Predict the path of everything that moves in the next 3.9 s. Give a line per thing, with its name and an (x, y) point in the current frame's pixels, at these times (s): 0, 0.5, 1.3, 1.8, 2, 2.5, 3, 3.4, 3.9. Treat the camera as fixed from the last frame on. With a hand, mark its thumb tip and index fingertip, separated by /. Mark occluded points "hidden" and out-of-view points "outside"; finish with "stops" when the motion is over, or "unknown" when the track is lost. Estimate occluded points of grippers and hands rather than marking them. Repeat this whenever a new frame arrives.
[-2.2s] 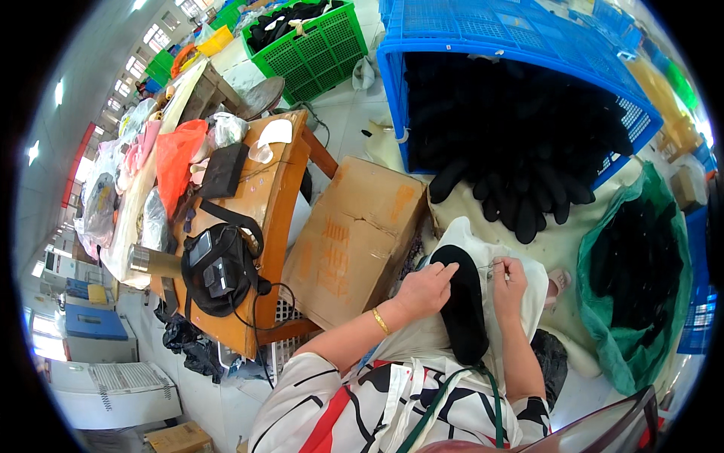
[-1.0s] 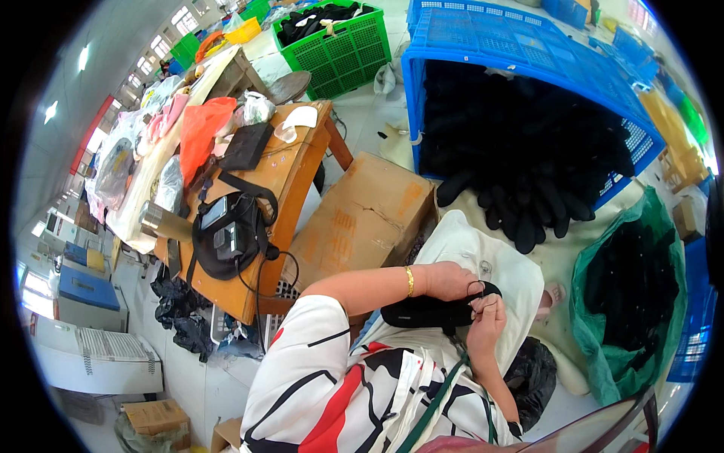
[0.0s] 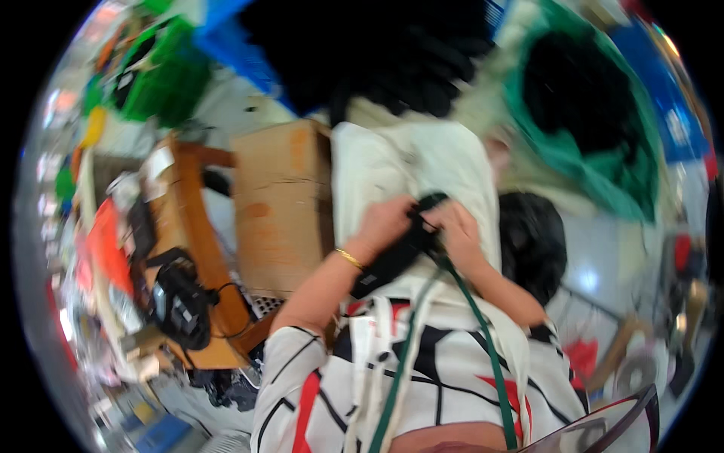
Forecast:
black fabric slipper: (399, 249) (412, 242) (417, 233) (418, 230) (416, 231) (410, 232) (413, 230) (410, 234) (402, 235)
sewing needle with black thread: (436, 217) (443, 208) (447, 181) (447, 184) (447, 186) (446, 189) (462, 213) (491, 216) (425, 192)
left hand: (409, 213)/(413, 204) (420, 212)/(418, 202) (421, 211)/(418, 200) (419, 208)/(417, 201) (418, 208)/(416, 201) (415, 205)/(424, 188) (430, 206)/(422, 215) (415, 207)/(410, 214) (415, 197)/(413, 201)
right hand: (442, 210)/(436, 222) (464, 190)/(464, 208) (470, 160)/(464, 176) (450, 185)/(450, 202) (453, 189)/(452, 207) (459, 189)/(451, 196) (467, 213)/(467, 212) (494, 216)/(491, 217) (433, 204)/(434, 201)

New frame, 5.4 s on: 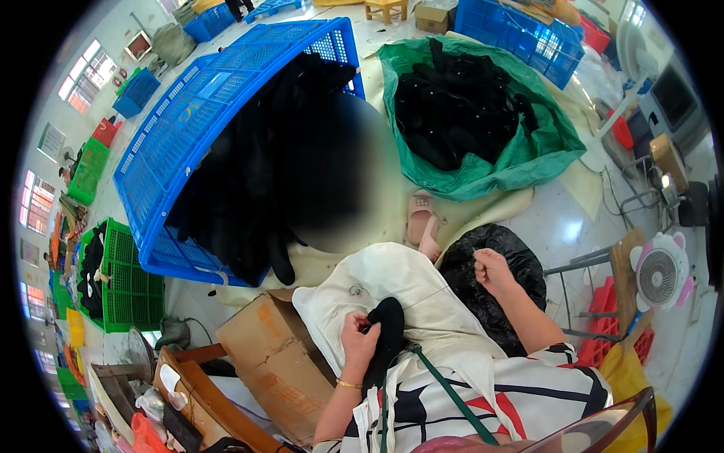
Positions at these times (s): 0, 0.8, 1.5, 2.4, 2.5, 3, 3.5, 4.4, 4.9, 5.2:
black fabric slipper: (385, 340) (386, 344) (380, 354) (384, 347) (383, 348) (385, 348) (384, 349) (385, 349) (383, 350) (378, 352)
sewing needle with black thread: (476, 256) (394, 319) (373, 316) (456, 239) (454, 239) (475, 182) (388, 298) (385, 305) hidden hidden
small metal thread snips: hidden hidden hidden (405, 347) (405, 347) (405, 347) (405, 347) (390, 317) (386, 319) (393, 338)
left hand: (377, 325)/(366, 322) (383, 323)/(383, 335) (369, 326)/(371, 330) (377, 327)/(375, 325) (378, 326)/(375, 325) (381, 321)/(377, 320) stops
right hand: (478, 252)/(480, 255) (405, 334)/(406, 328) (383, 321)/(382, 318) (458, 232)/(457, 234) (457, 232)/(455, 234) (476, 184)/(473, 184) (398, 311)/(402, 306) (394, 321)/(393, 312) (387, 323)/(392, 316) (398, 325)/(394, 313)

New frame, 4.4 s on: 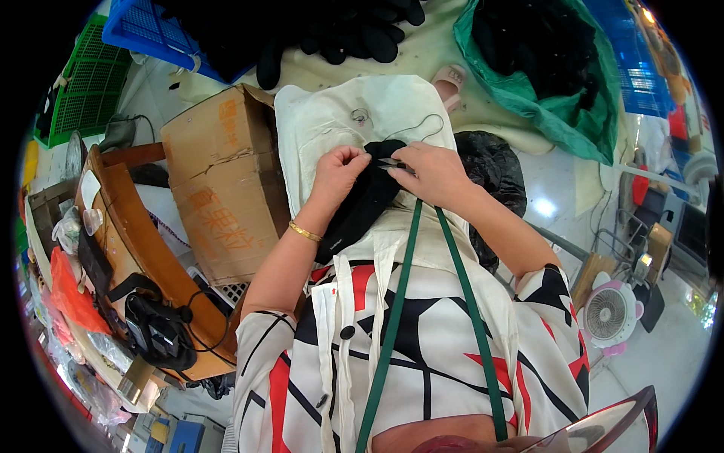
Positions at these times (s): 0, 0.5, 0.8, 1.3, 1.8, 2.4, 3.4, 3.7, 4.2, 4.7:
black fabric slipper: (364, 200) (362, 201) (360, 201) (371, 190) (364, 182) (376, 163) (347, 190) (341, 191) (342, 193) (345, 199)
sewing needle with black thread: (396, 148) hidden hidden hidden hidden (391, 130) (373, 155) (364, 169) (378, 181) hidden
small metal thread snips: (395, 165) (385, 166) (383, 192) (392, 204) hidden hidden hidden hidden hidden hidden
left hand: (367, 157)/(368, 159) (367, 156)/(367, 160) (372, 158)/(370, 157) (368, 184)/(361, 188) (346, 155)/(353, 166) (355, 161)/(366, 170) (357, 193)/(357, 182) (361, 203)/(364, 194) (370, 200)/(356, 203) (364, 201)/(351, 208)
right hand: (398, 172)/(400, 161) (386, 170)/(394, 165) (400, 180)/(403, 163) (436, 159)/(432, 152) (368, 195)/(376, 192) (395, 160)/(399, 149) (379, 168)/(377, 161) (367, 175)/(371, 168) (380, 190)/(392, 185) (382, 183)/(386, 182)

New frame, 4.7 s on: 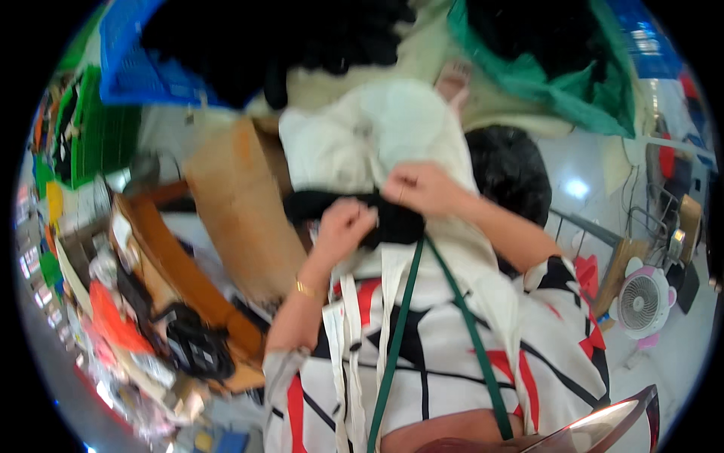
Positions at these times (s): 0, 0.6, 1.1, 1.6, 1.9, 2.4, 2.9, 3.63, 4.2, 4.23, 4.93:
black fabric slipper: (355, 216) (345, 209) (345, 209) (348, 196) (348, 199) (477, 77) hidden hidden hidden hidden hidden
small black bow: hidden hidden hidden hidden hidden (384, 205) (384, 205) (384, 205) (356, 169) (357, 170) (370, 188)
sewing needle with black thread: hidden hidden hidden hidden hidden hidden (407, 179) (551, 123) (390, 145) (387, 146) (384, 172)
left hand: (374, 215)/(364, 223) (368, 215)/(363, 213) (371, 215)/(363, 216) (333, 185)/(341, 186) (348, 187)/(347, 196) (328, 176)/(332, 166) (393, 185)/(396, 145) (377, 192)/(370, 189) (331, 160)/(331, 168) (333, 161)/(333, 169) (365, 191)/(368, 186)
right hand: (387, 197)/(393, 194) (374, 189)/(382, 194) (370, 199)/(383, 196) (408, 139)/(403, 151) (388, 166)/(381, 167) (533, 88)/(518, 85) (418, 180)/(414, 192) (568, 116)/(562, 121) (380, 175)/(383, 160) (377, 175)/(380, 162) (384, 177)/(383, 179)

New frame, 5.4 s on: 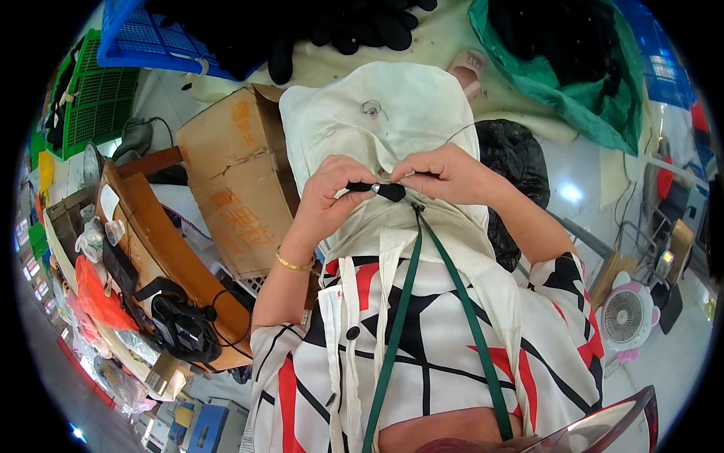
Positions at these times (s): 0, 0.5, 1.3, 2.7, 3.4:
small black bow: (377, 188) (379, 200) (385, 211) (383, 191) (345, 159)
sewing needle with black thread: (388, 179) (385, 193) hidden hidden (533, 66)
left hand: (370, 196)/(373, 182) (371, 206)/(375, 191) (379, 217)/(380, 204) (386, 193)/(384, 181) (341, 165)/(336, 158)
right hand: (409, 183)/(399, 180) (415, 196)/(397, 191) (402, 205)/(394, 203) (386, 202)/(391, 205) (531, 78)/(526, 70)

